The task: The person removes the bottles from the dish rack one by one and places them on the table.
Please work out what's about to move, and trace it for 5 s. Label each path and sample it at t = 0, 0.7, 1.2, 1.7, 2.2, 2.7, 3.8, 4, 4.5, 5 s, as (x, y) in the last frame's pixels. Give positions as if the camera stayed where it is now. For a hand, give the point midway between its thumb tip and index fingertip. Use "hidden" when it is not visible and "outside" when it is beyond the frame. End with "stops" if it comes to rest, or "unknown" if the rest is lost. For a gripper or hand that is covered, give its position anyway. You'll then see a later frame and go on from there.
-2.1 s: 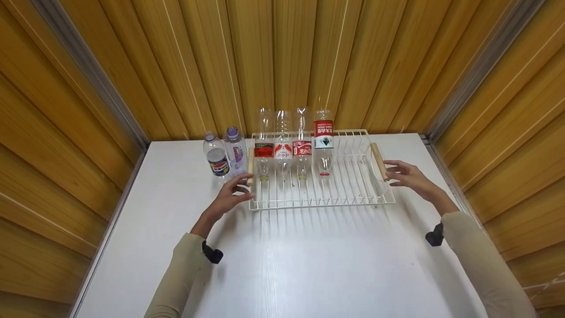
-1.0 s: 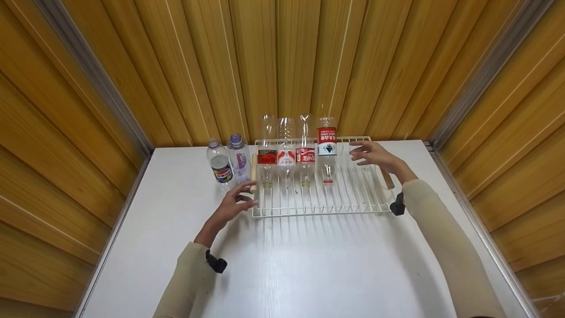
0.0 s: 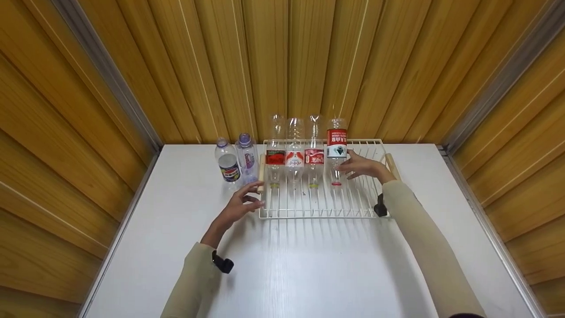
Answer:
clear water bottle with red and white label: (337, 151) (338, 150) (346, 145) (343, 147) (330, 153) (319, 173) (319, 189) (318, 191) (314, 196) (313, 199)
left hand: (268, 196) (268, 196) (268, 195) (269, 195) (268, 195) (268, 195) (265, 187) (271, 187) (294, 202) (296, 205)
right hand: (344, 162) (346, 162) (353, 158) (354, 162) (347, 169) (346, 175) (346, 187) (344, 188) (341, 191) (342, 194)

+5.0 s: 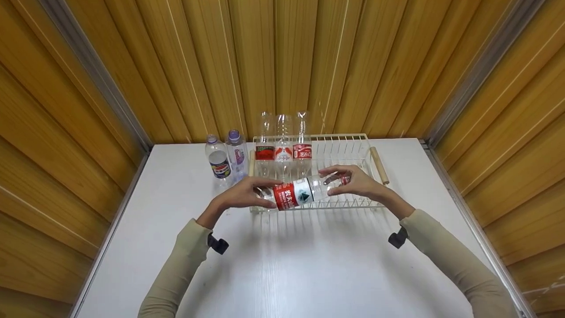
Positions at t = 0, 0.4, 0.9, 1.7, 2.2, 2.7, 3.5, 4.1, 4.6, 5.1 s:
clear water bottle with red and white label: (301, 192) (292, 190) (264, 181) (217, 173) (183, 175) (189, 178) (198, 174) (198, 169) stops
left hand: (285, 198) (275, 196) (248, 191) (209, 193) (198, 195) (198, 194) (206, 188) (206, 184) (202, 187) (203, 195)
right hand: (329, 186) (337, 178) (366, 162) (384, 166) (387, 168) stops

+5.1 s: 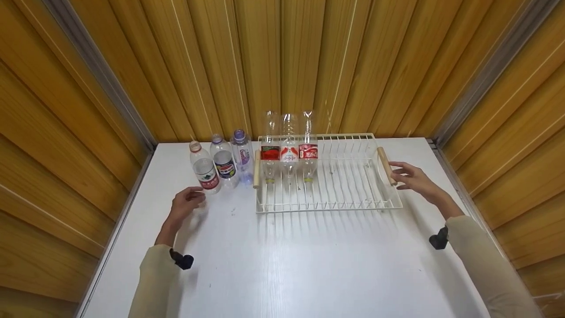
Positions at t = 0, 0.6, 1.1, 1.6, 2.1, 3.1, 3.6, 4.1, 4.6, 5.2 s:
clear Coca-Cola bottle: (308, 148) (308, 148) (308, 148) (308, 148) (308, 148) (308, 148) (308, 148) (308, 147) (310, 146) (322, 141)
left hand: (208, 195) (255, 190) (266, 191) stops
right hand: (396, 172) (397, 173) (396, 173) (394, 162) (365, 157) (329, 160) (320, 158) (316, 158) (321, 157) (332, 153)

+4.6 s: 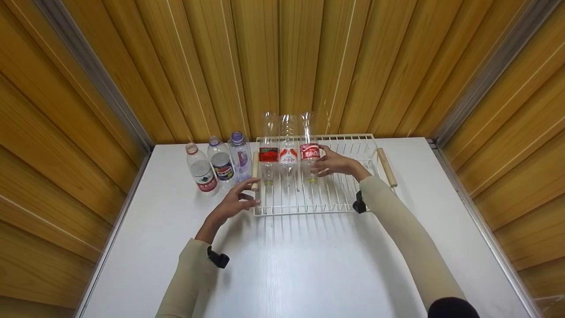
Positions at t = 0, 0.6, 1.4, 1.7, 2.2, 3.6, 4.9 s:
clear Coca-Cola bottle: (309, 148) (321, 142) (334, 139) (330, 143) (323, 148) (311, 175) (310, 188)
right hand: (320, 158) (331, 154) (341, 162) (342, 164) (342, 164) (342, 176) (342, 183)

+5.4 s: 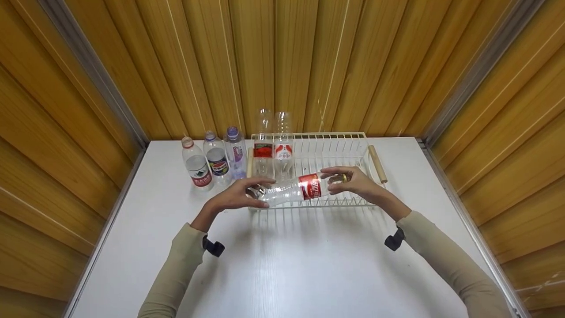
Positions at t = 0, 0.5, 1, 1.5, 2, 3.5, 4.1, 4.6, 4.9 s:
clear Coca-Cola bottle: (298, 189) (297, 189) (282, 184) (250, 170) (224, 168) (171, 181) (174, 179) (175, 176) (174, 173)
left hand: (276, 197) (276, 198) (261, 196) (235, 191) (227, 194) (189, 199) (187, 197) (185, 192) (185, 189)
right hand: (330, 183) (334, 183) (352, 173) (383, 163) (387, 165) (387, 174) stops

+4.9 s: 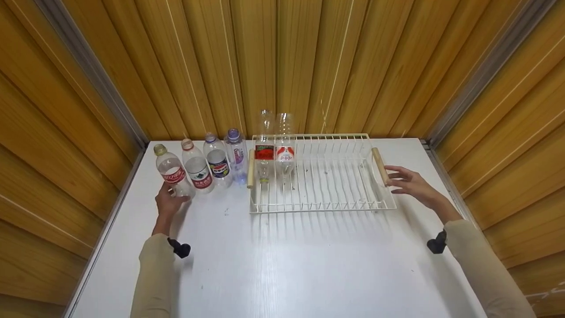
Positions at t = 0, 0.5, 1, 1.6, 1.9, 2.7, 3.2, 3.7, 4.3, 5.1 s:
left hand: (185, 191) (184, 191) (178, 198) (211, 207) (230, 200) (256, 193) stops
right hand: (391, 178) (391, 177) (392, 177) (392, 177) (392, 177) (391, 176) (391, 176) (379, 157) (332, 156) (298, 159)

